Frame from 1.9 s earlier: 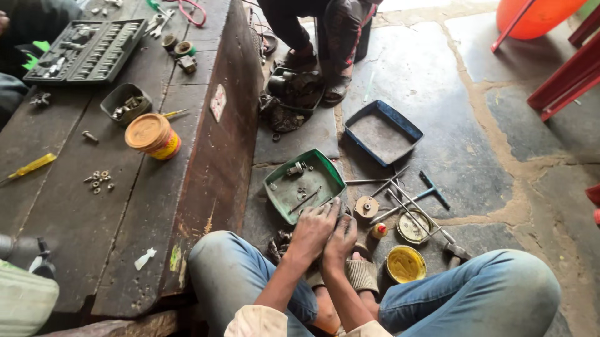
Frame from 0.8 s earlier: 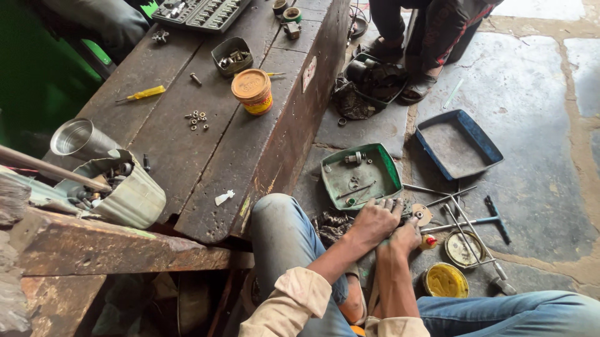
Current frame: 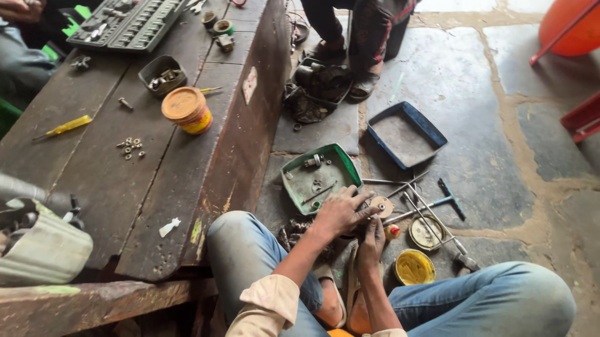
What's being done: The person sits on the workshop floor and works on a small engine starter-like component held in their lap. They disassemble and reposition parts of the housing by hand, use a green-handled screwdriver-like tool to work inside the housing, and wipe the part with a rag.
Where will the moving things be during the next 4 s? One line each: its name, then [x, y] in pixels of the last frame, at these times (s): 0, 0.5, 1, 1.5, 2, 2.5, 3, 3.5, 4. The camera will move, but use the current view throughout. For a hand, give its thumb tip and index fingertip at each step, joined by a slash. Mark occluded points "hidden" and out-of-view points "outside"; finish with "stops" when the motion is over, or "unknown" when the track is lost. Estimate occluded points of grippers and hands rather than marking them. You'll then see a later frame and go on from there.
metal brush holder plate: [367, 208] [368, 212] [351, 191] [359, 195] [360, 198] [362, 196] [360, 195] [349, 191] [349, 191]
cylindrical starter motor housing: hidden [368, 227] [355, 212] stops
left hand: [378, 213]/[370, 192] [378, 209]/[371, 193] [364, 172]/[356, 185] [364, 172]/[375, 190] [366, 179]/[372, 189] [368, 177]/[370, 188] [366, 179]/[366, 195] [356, 168]/[361, 187] [355, 168]/[359, 185]
right hand: [376, 220]/[366, 211] [376, 221]/[364, 221] [363, 222]/[359, 223] [373, 199]/[375, 193] [369, 198]/[371, 187] [368, 198]/[372, 189] [363, 198]/[371, 190] [359, 191]/[362, 182] [357, 188]/[362, 182]

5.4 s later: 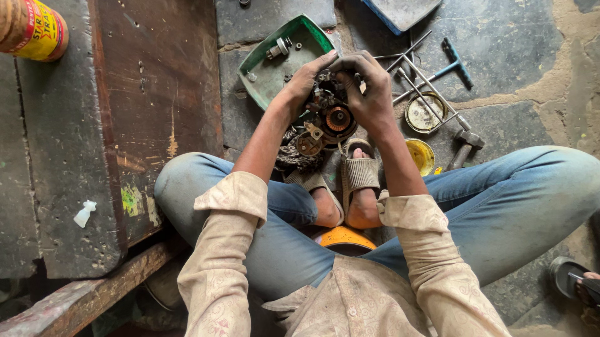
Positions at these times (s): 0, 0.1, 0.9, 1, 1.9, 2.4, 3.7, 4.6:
metal brush holder plate: [326, 86] [327, 87] [327, 87] [327, 85] [323, 82] [321, 78] [330, 73] [355, 85]
left hand: [330, 51]/[341, 69] [329, 51]/[341, 69] [330, 49]/[345, 71] [330, 50]/[343, 72] [321, 38]/[343, 65] [318, 29]/[346, 56] [323, 20]/[347, 57] [363, 65]/[348, 82]
right hand: [340, 75]/[336, 70] [340, 74]/[335, 70] [342, 75]/[336, 71] [339, 74]/[335, 68] [332, 87]/[333, 65] [343, 74]/[336, 60] [340, 70]/[341, 58] [362, 57]/[357, 63]

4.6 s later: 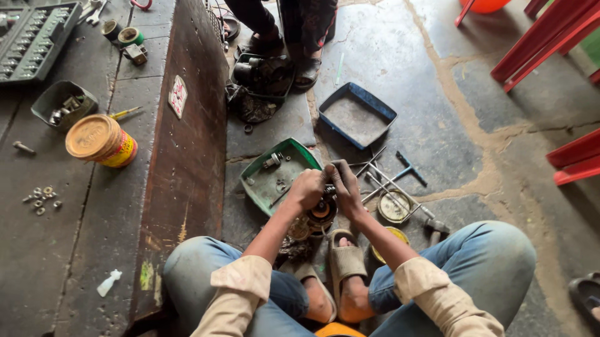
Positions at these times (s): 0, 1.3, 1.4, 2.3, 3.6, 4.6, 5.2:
metal brush holder plate: [328, 187] [315, 189] [315, 188] [318, 192] [317, 186] [316, 196] [320, 206]
left hand: [332, 173]/[324, 186] [320, 190]/[317, 182] [319, 190]/[317, 182] [321, 194]/[319, 185] [312, 196]/[306, 186] [307, 204]/[313, 186] [315, 223]/[315, 204]
right hand: [331, 168]/[329, 172] [325, 190]/[323, 183] [325, 190]/[323, 184] [324, 195]/[327, 189] [327, 198]/[325, 194] [332, 207]/[324, 199] [335, 222]/[326, 209]

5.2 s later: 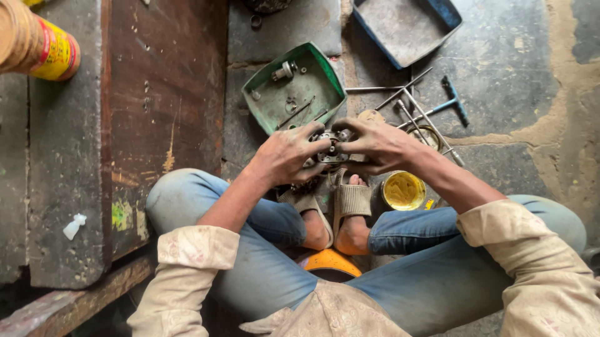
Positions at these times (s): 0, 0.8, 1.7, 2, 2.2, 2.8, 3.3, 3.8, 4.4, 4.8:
metal brush holder plate: [332, 146] [332, 149] [332, 148] [321, 137] [316, 130] [319, 130] [325, 134] [327, 137] [332, 147] [332, 147]
left hand: [323, 166]/[326, 144] [330, 168]/[327, 145] [335, 167]/[328, 143] [330, 143]/[321, 133] [325, 126]/[319, 127] [328, 135]/[320, 125] [332, 145]/[325, 128] [334, 146]/[327, 126] [327, 163]/[329, 136] [327, 166]/[327, 141]
right hand: [347, 167]/[338, 150] [353, 170]/[335, 148] [344, 173]/[338, 149] [342, 155]/[345, 131] [340, 159]/[338, 135] [339, 159]/[337, 146] [348, 150]/[343, 124] [345, 147]/[334, 129] [351, 172]/[337, 148] [351, 172]/[336, 148]

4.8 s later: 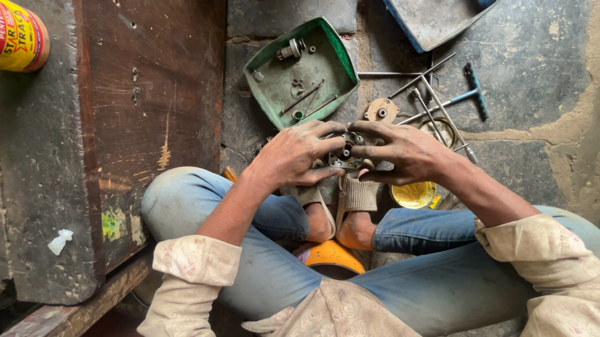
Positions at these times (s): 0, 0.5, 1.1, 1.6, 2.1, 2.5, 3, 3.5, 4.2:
left hand: [340, 174]/[341, 146] [340, 171]/[342, 143] [340, 174]/[340, 145] [320, 161]/[337, 144] [324, 163]/[339, 144] [334, 161]/[338, 147] [338, 175]/[336, 151] [345, 170]/[336, 147] [347, 179]/[337, 155]
right hand: [365, 179]/[351, 153] [365, 177]/[349, 147] [365, 174]/[351, 149] [365, 172]/[351, 149] [366, 174]/[350, 149] [361, 177]/[350, 148] [363, 177]/[349, 149] [361, 173]/[340, 143] [360, 182]/[349, 148]

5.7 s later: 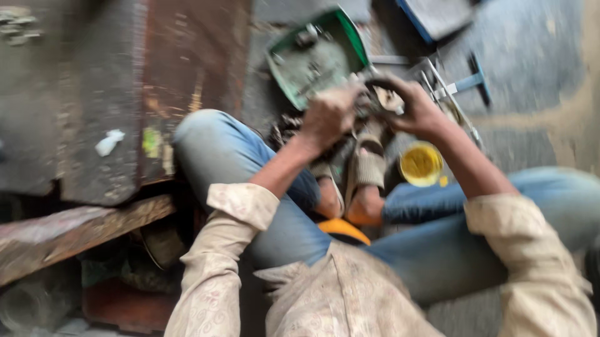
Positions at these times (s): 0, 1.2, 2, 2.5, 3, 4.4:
metal brush holder plate: [361, 92] hidden [356, 104] [354, 110] stops
cylindrical starter motor housing: [366, 105] hidden [358, 120] [359, 123] [357, 122] [357, 131]
small yellow-handled screwdriver: hidden outside [366, 131] [362, 133] [358, 132] hidden
left hand: [351, 106]/[359, 86] [361, 106]/[374, 83] [359, 103]/[369, 91] [356, 102]/[355, 94] [352, 102]/[349, 98] [353, 103]/[352, 98]
right hand: [373, 115]/[368, 81] outside [372, 140]/[374, 137] [363, 139]/[370, 135] [362, 137]/[368, 135] unknown

